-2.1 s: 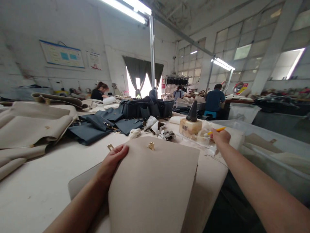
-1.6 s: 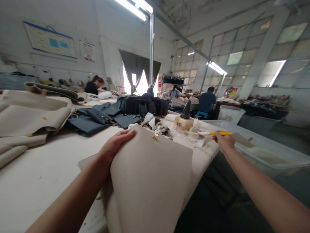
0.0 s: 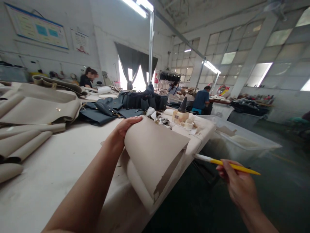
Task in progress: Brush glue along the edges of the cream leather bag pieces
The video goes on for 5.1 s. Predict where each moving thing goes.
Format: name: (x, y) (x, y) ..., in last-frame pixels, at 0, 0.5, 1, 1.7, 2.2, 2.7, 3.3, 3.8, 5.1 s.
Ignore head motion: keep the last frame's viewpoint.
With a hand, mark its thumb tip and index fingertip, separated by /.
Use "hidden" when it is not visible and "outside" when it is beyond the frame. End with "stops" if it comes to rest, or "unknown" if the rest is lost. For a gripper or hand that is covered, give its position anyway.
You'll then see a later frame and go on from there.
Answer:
cream leather bag piece: (153, 157) (156, 159) (157, 159) (157, 159) (157, 160) (157, 161) (156, 161) (156, 162) (163, 145)
yellow-handled glue brush: (225, 164) (204, 154) (200, 169) (202, 163) (196, 184) (200, 151) (195, 179) (213, 204) (255, 211)
left hand: (143, 120)/(145, 120) (148, 123)/(151, 125) (148, 125)/(150, 125) (148, 126)/(150, 127) (150, 128)/(153, 127) (150, 129)/(152, 129) (149, 130)/(151, 131) (150, 131)/(150, 133) (147, 118)/(147, 118)
right hand: (223, 161)/(220, 162) (200, 151)/(201, 154) (195, 166)/(195, 169) (196, 159)/(198, 164) (193, 181)/(192, 183) (196, 148)/(198, 152) (190, 178)/(190, 179) (210, 203)/(207, 199) (250, 209)/(244, 205)

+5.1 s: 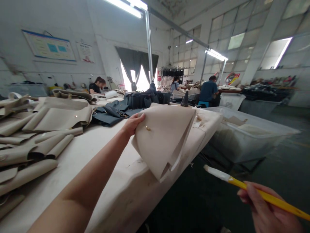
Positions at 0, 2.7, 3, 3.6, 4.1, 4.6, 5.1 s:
cream leather bag piece: (164, 137) (161, 150) (161, 149) (160, 148) (161, 150) stops
yellow-handled glue brush: (249, 188) (208, 114) (206, 123) (197, 162) (196, 158) (200, 144) (196, 159)
left hand: (147, 114)/(148, 115) (149, 133)/(150, 134) stops
right hand: (243, 185)/(240, 184) (206, 112)/(207, 114) unknown

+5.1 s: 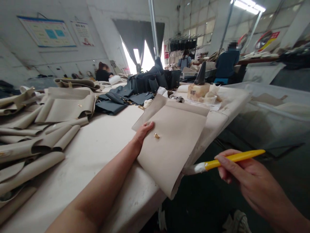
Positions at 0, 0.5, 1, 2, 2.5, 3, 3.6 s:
yellow-handled glue brush: (223, 161) (209, 161) (229, 143) (229, 158) (236, 146) (226, 154) (221, 173)
right hand: (218, 157)/(217, 167) (209, 152)/(210, 162) (224, 138)/(224, 146) (228, 151)/(229, 159) (232, 140)/(232, 147) (221, 148)/(221, 158) (220, 163)/(220, 171)

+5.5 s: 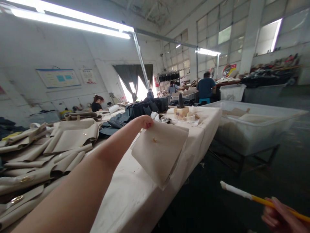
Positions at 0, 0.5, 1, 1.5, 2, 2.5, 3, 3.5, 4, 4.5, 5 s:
cream leather bag piece: (161, 149) (163, 144) (166, 139) (163, 146) (162, 147) (161, 143) (162, 144) (158, 146) (159, 138) (159, 138) (161, 141)
yellow-handled glue brush: hidden hidden hidden (204, 168) (200, 166) (193, 175) (193, 186) (221, 119) (195, 111) (202, 112) (221, 141)

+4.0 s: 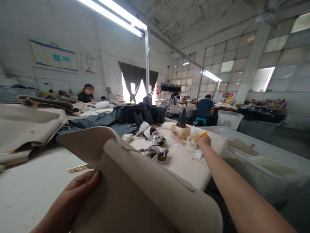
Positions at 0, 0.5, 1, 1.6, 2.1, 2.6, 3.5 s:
cream leather bag piece: (136, 191) (133, 199) (136, 211) (130, 212) (130, 211) (125, 224) outside
yellow-handled glue brush: (200, 137) (211, 141) outside hidden hidden outside hidden
left hand: (101, 173)/(105, 172) (102, 175)/(109, 174) (100, 178)/(109, 179) (93, 183)/(105, 182) (92, 186)/(105, 182) (90, 189)/(103, 186) (84, 194)/(85, 184)
right hand: (199, 132)/(201, 132) (209, 137)/(212, 138) (272, 232)/outside unknown

